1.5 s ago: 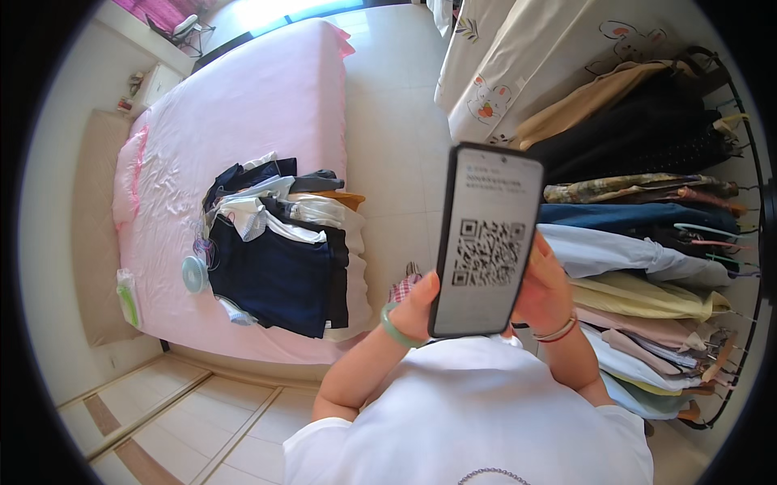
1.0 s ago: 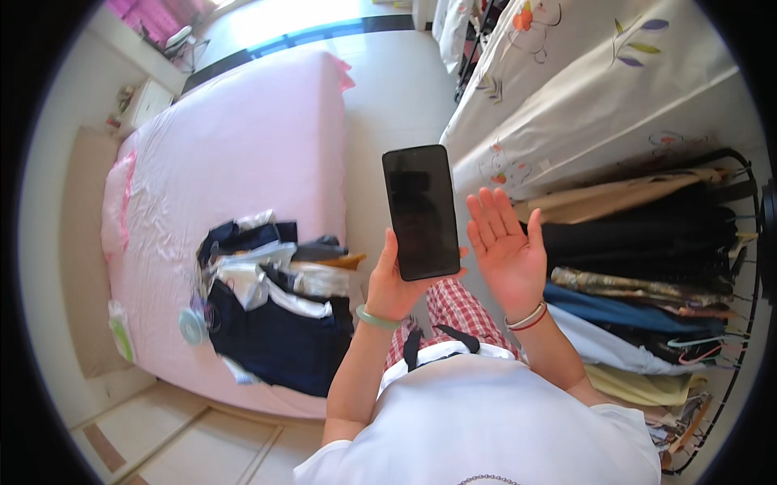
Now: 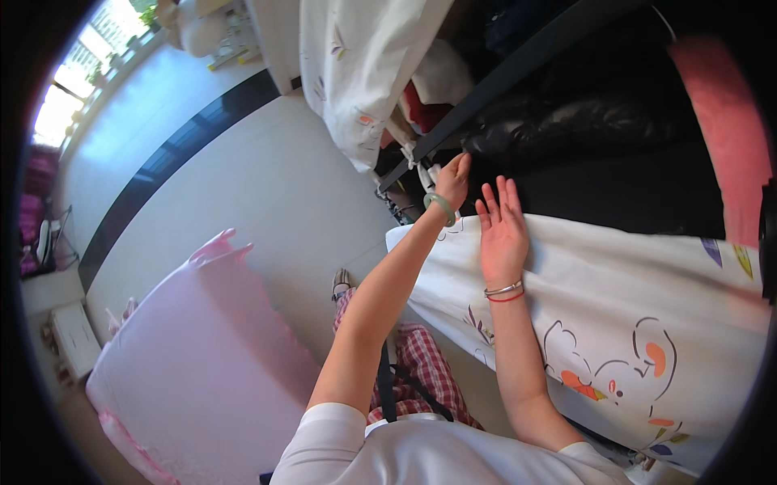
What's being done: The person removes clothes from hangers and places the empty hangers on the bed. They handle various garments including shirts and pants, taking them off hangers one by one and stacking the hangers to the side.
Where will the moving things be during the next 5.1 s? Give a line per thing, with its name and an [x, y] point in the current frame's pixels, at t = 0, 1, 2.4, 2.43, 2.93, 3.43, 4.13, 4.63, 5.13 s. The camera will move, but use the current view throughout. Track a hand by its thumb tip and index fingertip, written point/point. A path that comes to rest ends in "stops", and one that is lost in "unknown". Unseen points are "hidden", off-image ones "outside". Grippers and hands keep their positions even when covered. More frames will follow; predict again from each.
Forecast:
left hand: [467, 155]/[471, 158] [433, 165]/[459, 161] [234, 481]/[214, 462] [239, 484]/[218, 466] outside outside outside outside outside
right hand: [510, 202]/[507, 179] [512, 199]/[494, 180] [196, 432]/[196, 432] [198, 436]/[199, 436] [222, 472]/[231, 474] outside outside outside outside

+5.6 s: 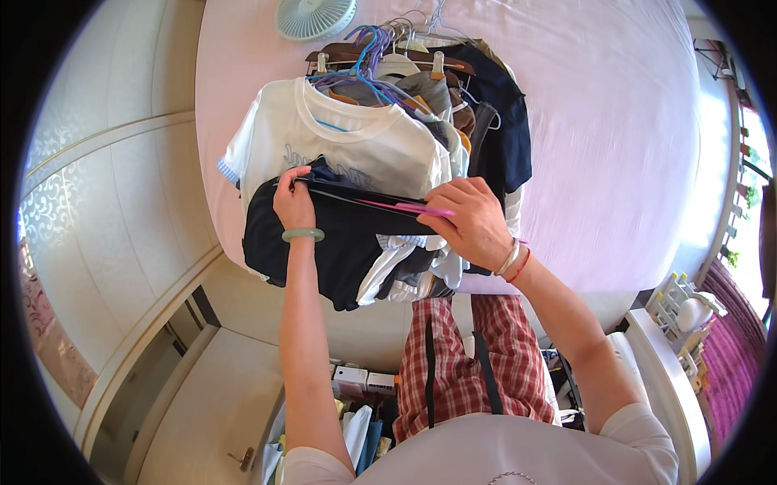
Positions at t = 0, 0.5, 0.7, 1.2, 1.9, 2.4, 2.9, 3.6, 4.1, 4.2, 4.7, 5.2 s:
navy sleeveless top: [344, 236] [381, 221] [384, 221] [385, 216] [377, 221] [363, 223] [371, 235] stops
pink wire hanger: [413, 209] [524, 167] [518, 164] [522, 186] [611, 156] [633, 178] stops
cream T-shirt with striped cuffs: [340, 143] [340, 143] [340, 143] [340, 143] [340, 143] [340, 143] [340, 143] [309, 137] [293, 163] [290, 168] [303, 172] [357, 159]
blue wire hanger: [362, 80] [362, 80] [362, 80] [362, 80] [362, 80] [362, 80] [362, 80] [337, 113] [324, 143] [322, 155] [338, 177] [566, 108]
left hand: [300, 179]/[306, 166] [358, 190]/[369, 152] [359, 193]/[372, 154] [348, 161]/[358, 141] [350, 191]/[354, 176] [321, 184]/[319, 169] [315, 134]/[300, 124] [286, 111]/[283, 98] [257, 147]/[264, 130] [252, 147]/[259, 131] [251, 148]/[262, 142] [358, 163]/[344, 127]
right hand: [427, 218]/[436, 212] [513, 164]/[505, 171] [507, 162]/[500, 163] [517, 189]/[513, 190] [636, 163]/[629, 161] [650, 187]/[647, 188] [428, 96]/[427, 90] [379, 138]/[372, 125] [340, 153]/[351, 146] [345, 167]/[346, 153] [381, 181]/[370, 173] [618, 114]/[601, 93]

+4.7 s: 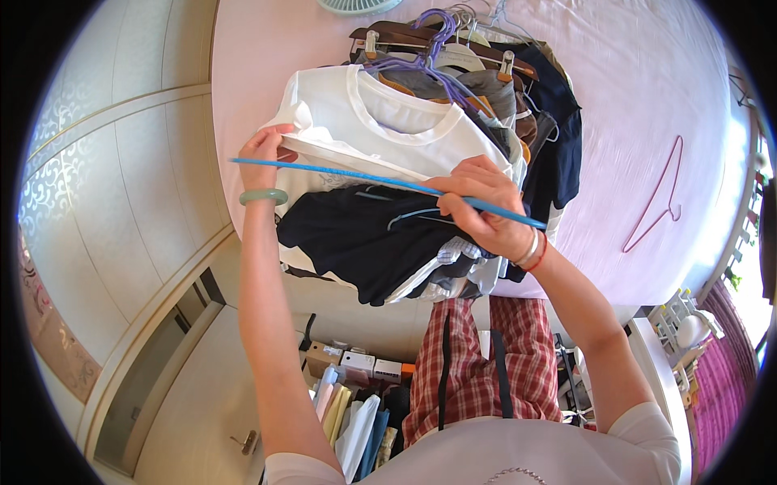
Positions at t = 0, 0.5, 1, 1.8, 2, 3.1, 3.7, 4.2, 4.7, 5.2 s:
cream T-shirt with striped cuffs: [340, 164] [406, 157] [394, 154] [367, 162] [341, 175] [283, 178] stops
blue wire hanger: [407, 187] [628, 137] [657, 207] [661, 200] [661, 200] [661, 200] [661, 200] [661, 200] hidden hidden
white T-shirt: [370, 121] [370, 121] [370, 121] [370, 121] [370, 121] [371, 164] [411, 183] [421, 174] [416, 176] [422, 193]
purple wire hanger: [427, 69] [427, 69] [427, 69] [427, 69] [427, 71] [398, 176] [533, 122] [666, 196] [661, 201] [661, 201]
left hand: [281, 132]/[294, 126] [407, 161]/[395, 120] [436, 165]/[425, 126] [390, 157]/[383, 158] [384, 174]/[374, 175] [278, 138]/[287, 124] [371, 146]/[382, 118] [410, 147]/[413, 130] [412, 122]/[419, 101] [394, 170]/[389, 164]
right hand: [449, 193]/[435, 182] [672, 151]/[659, 128] [674, 213]/[666, 206] [574, 133]/[566, 126] [452, 102]/[460, 89] [415, 188]/[414, 179] [592, 108]/[537, 83] [684, 198]/[674, 190] [662, 211]/[657, 217] [521, 117]/[522, 109]

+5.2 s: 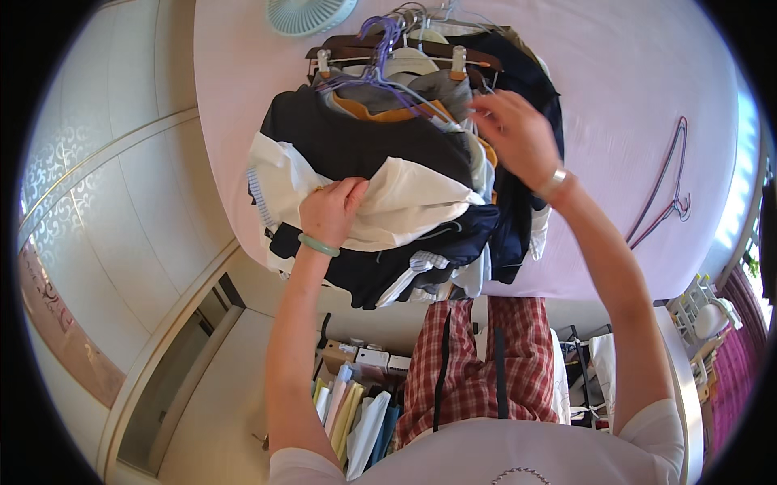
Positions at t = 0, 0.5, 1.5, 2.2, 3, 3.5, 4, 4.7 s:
white T-shirt: [382, 209] [387, 237] stops
black shorts: [364, 143] [347, 159] [335, 172] [394, 152] [394, 152] [373, 172] [373, 191] [373, 191]
purple wire hanger: [374, 80] [331, 157] [366, 188] [551, 114] [668, 189] stops
dark gray shorts: hidden [359, 128] [359, 128] [359, 128] [359, 128] [359, 128] [345, 148] [356, 173]
purple wire hanger: hidden [382, 78] [382, 78] [382, 78] [382, 78] [382, 78] [320, 175] [359, 207]
left hand: [359, 185]/[356, 179] [299, 135]/[288, 122] [267, 167]/[280, 143] [478, 156]/[497, 147] [456, 149]/[460, 132] [373, 195]/[369, 190] [285, 139]/[265, 122] [263, 146]/[268, 139]
right hand: [481, 116]/[483, 106] [377, 173]/[374, 163] [400, 196]/[393, 188] [624, 116]/[601, 107] [674, 205]/[670, 209] [466, 120]/[466, 111] [391, 178]/[391, 165] [387, 219]/[376, 207]

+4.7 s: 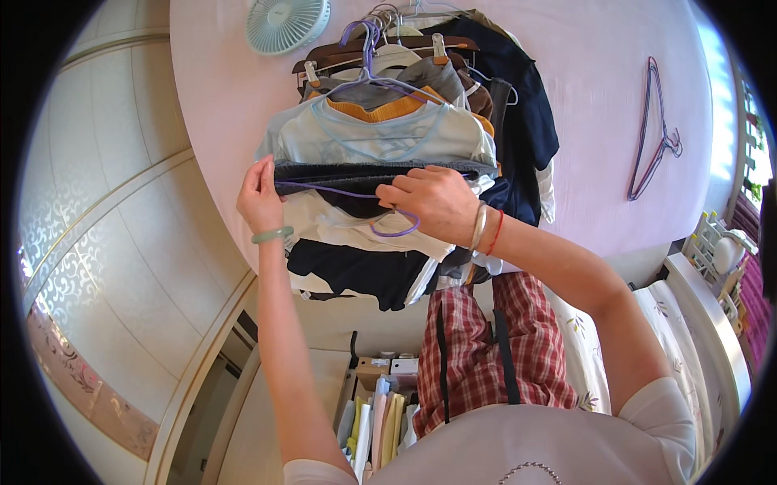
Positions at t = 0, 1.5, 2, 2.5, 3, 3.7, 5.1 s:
dark gray shorts: [358, 178] [382, 154] [382, 154] [363, 174] [336, 173] [336, 173] [359, 184]
purple wire hanger: [370, 196] [658, 139] [645, 135] [645, 135] [645, 135] [645, 135] hidden
pale blue wire hanger: [370, 81] [370, 81] [370, 81] [370, 84] [334, 137] [495, 98] [642, 134]
pale camisole with blue trim: [376, 143] [376, 143] [376, 143] [376, 143] [338, 147] [386, 145] [368, 153]
left hand: [267, 165]/[270, 158] [405, 121]/[396, 93] [357, 149]/[359, 121] [332, 201]/[330, 182] [303, 159]/[307, 143] [326, 165]/[322, 150] [386, 175]/[383, 168]
right hand: [398, 206]/[386, 196] [659, 149]/[655, 153] [419, 105]/[413, 95] [401, 89]/[388, 79] [351, 152]/[361, 146] [555, 66]/[519, 54] [534, 123]/[526, 117]

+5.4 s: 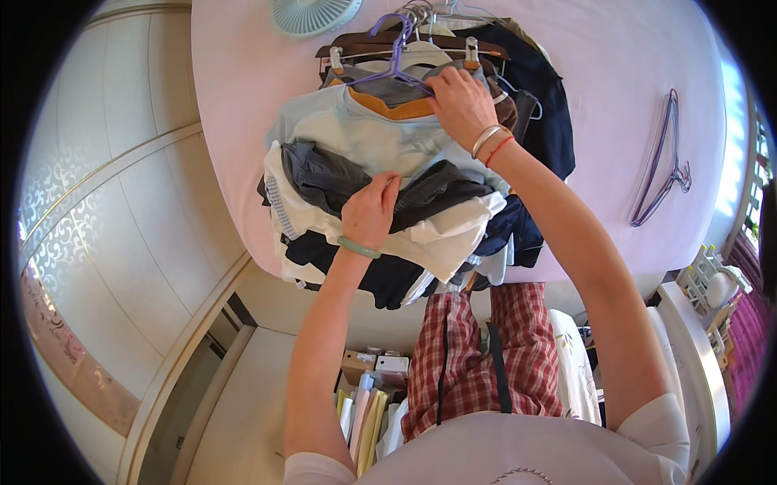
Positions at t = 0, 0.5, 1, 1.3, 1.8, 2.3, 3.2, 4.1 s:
light blue T-shirt: [358, 124] [365, 133] [351, 140] [360, 145] [356, 149] [379, 154] [415, 148] [415, 148]
purple wire hanger: [395, 73] [360, 113] [341, 152] [349, 144] [373, 150] [410, 158] [668, 179] [651, 166]
mustard yellow shorts: [401, 108] [401, 108] [401, 108] [401, 108] [401, 108] [401, 108] [401, 108] [384, 120]
left hand: [395, 183]/[393, 177] [333, 131]/[324, 117] [322, 147]/[323, 131] [323, 136]/[316, 116] [289, 139]/[299, 123] [304, 152]/[316, 133] [366, 152]/[371, 132] [331, 107]/[308, 106]
right hand: [434, 95]/[431, 83] [415, 125]/[410, 113] [357, 151]/[371, 143] [371, 146]/[382, 139] [409, 156]/[409, 148] [458, 154]/[448, 153] [685, 182]/[676, 177] [476, 107]/[471, 91]

